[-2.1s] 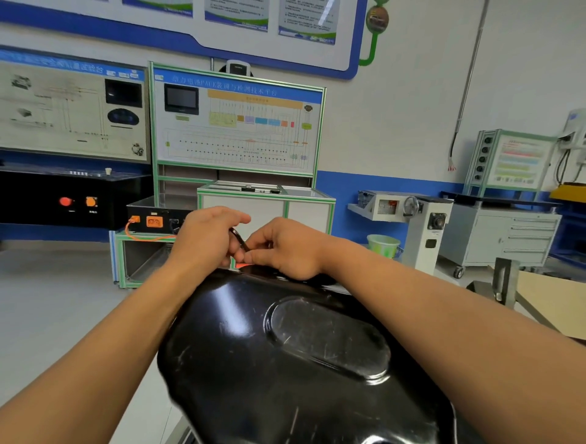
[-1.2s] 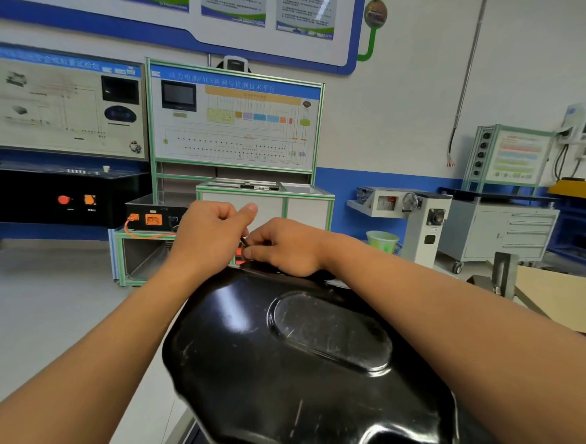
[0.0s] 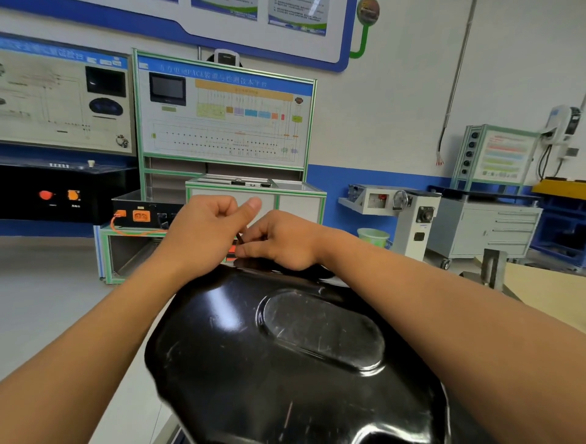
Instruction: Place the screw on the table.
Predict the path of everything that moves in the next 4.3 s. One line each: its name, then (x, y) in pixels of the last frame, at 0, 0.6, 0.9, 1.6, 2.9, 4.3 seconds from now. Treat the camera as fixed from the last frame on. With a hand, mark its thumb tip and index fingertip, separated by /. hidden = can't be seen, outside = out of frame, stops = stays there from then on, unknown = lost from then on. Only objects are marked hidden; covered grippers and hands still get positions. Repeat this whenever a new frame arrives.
black L-shaped hex key: (239, 238) (256, 221) (262, 223) (242, 235) (239, 224) (223, 229)
left hand: (259, 198)/(236, 233) (242, 208)/(267, 208) (250, 217)/(279, 215) (249, 195)/(242, 226) (225, 203)/(243, 218) (210, 201)/(235, 222)
right hand: (238, 250)/(256, 261) (240, 248)/(270, 254) (240, 249)/(257, 254) (240, 252)/(254, 253) (239, 249)/(246, 259) (236, 250)/(243, 260)

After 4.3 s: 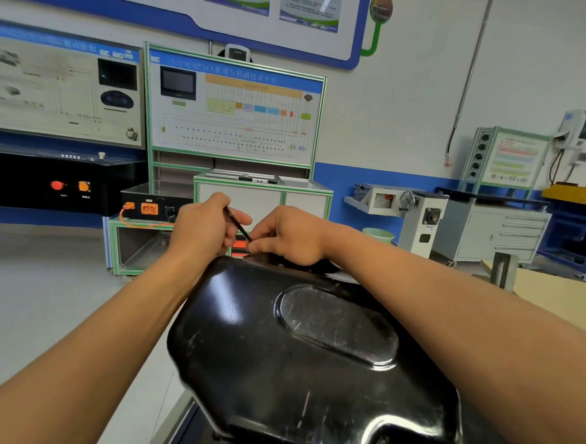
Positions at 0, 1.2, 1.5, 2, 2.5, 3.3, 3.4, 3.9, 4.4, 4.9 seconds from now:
black L-shaped hex key: (238, 225) (261, 220) (271, 221) (254, 229) (268, 219) (251, 230) (250, 222) (271, 224) (258, 231) (265, 222)
left hand: (226, 197)/(250, 219) (244, 197)/(265, 197) (269, 207)/(287, 203) (260, 184)/(257, 218) (259, 197)/(279, 188) (246, 190)/(255, 215) (241, 198)/(258, 205) (263, 208)/(291, 213) (279, 193)/(271, 223) (250, 199)/(274, 205)
right hand: (250, 246)/(256, 256) (262, 242)/(277, 251) (267, 243)/(278, 248) (259, 246)/(264, 253) (267, 242)/(273, 249) (268, 243)/(266, 255) (255, 245)/(271, 255) (264, 246)/(275, 250) (255, 246)/(277, 250) (261, 241)/(276, 251)

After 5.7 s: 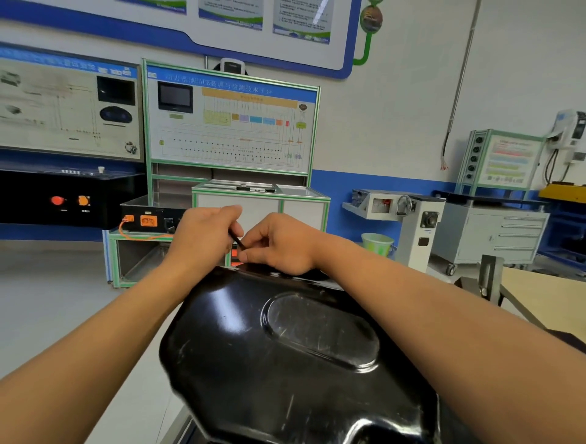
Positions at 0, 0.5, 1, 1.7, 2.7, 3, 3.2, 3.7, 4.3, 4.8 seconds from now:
black L-shaped hex key: (237, 241) (254, 232) (247, 240) (264, 227) (262, 224) (247, 242) (242, 235) (268, 231) (265, 232) (264, 220)
left hand: (238, 204)/(241, 231) (240, 215)/(265, 222) (256, 199)/(244, 233) (262, 215)/(276, 219) (258, 220)/(278, 218) (262, 203)/(251, 234) (230, 207)/(246, 225) (252, 237)/(278, 220) (254, 243)/(256, 247) (244, 220)/(253, 220)
right hand: (241, 256)/(247, 265) (253, 250)/(269, 262) (248, 254)/(262, 261) (258, 249)/(271, 258) (258, 250)/(269, 258) (251, 254)/(262, 260) (251, 254)/(261, 260) (257, 250)/(265, 260) (261, 245)/(265, 257) (255, 224)/(265, 249)

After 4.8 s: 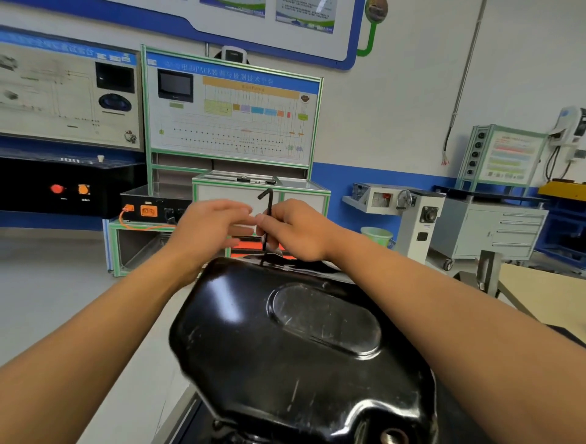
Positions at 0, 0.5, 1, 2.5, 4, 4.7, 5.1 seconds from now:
black L-shaped hex key: (268, 212) (242, 280) (175, 430) (212, 408) (191, 423) (172, 443) outside
left hand: (248, 212)/(256, 212) (237, 295)/(259, 280) (171, 415)/(177, 400) (209, 406)/(223, 406) (198, 425)/(215, 439) (192, 431)/(216, 404) (204, 416)/(218, 403)
right hand: (259, 216)/(268, 241) (211, 298)/(197, 352) (172, 428)/(162, 434) (209, 429)/(213, 405) (177, 435)/(186, 399) (186, 443)/(184, 423) (206, 430)/(212, 413)

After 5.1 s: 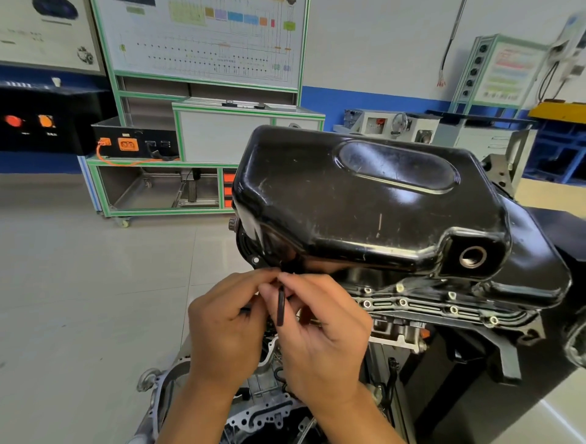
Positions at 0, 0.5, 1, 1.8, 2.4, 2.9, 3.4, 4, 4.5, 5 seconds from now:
black L-shaped hex key: (281, 302) (274, 278) (253, 297) (255, 288) (287, 272) (253, 296) (287, 286) (253, 297) (267, 272) (270, 301)
left hand: (267, 281)/(278, 271) (261, 284)/(275, 266) (263, 284)/(277, 270) (265, 279)/(277, 266) (275, 275)/(289, 271) (262, 284)/(277, 271) (264, 286)/(285, 279) (262, 285)/(270, 256) (258, 282)/(275, 278) (265, 278)/(288, 280)
right hand: (272, 291)/(279, 274) (266, 286)/(260, 268) (264, 289)/(268, 279) (267, 285)/(272, 275) (268, 282)/(270, 261) (266, 291)/(266, 280) (262, 289)/(266, 277) (271, 287)/(267, 274) (258, 287)/(266, 276) (265, 284)/(259, 268)

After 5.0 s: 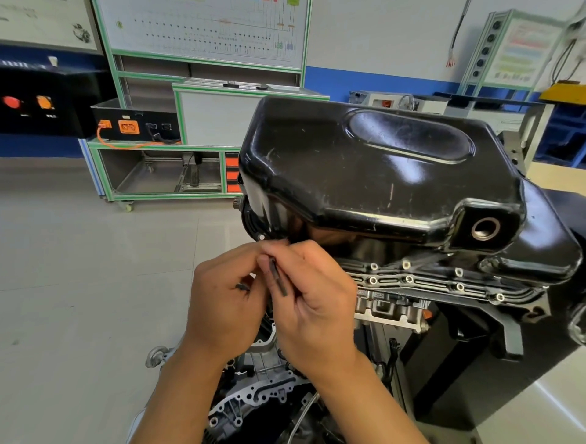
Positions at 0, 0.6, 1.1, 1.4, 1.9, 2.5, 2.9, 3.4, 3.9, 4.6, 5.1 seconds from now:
black L-shaped hex key: (277, 276) (263, 278) (248, 265) (262, 288) (261, 253) (254, 246) (291, 249) (283, 266) (276, 264) (316, 272) (287, 237)
left hand: (272, 253)/(295, 253) (271, 262)/(283, 243) (264, 254)/(281, 246) (268, 259)/(284, 252) (261, 258)/(276, 278) (274, 252)/(288, 251) (277, 252)/(287, 249) (274, 250)/(290, 258) (278, 258)/(286, 238) (280, 254)/(290, 244) (279, 254)/(292, 248)
right hand: (272, 259)/(266, 242) (270, 263)/(268, 252) (268, 261)/(273, 249) (265, 264)/(270, 256) (268, 259)/(265, 244) (274, 254)/(267, 235) (270, 258)/(279, 250) (279, 254)/(276, 234) (283, 254)/(279, 238) (283, 255)/(298, 245) (275, 254)/(274, 244)

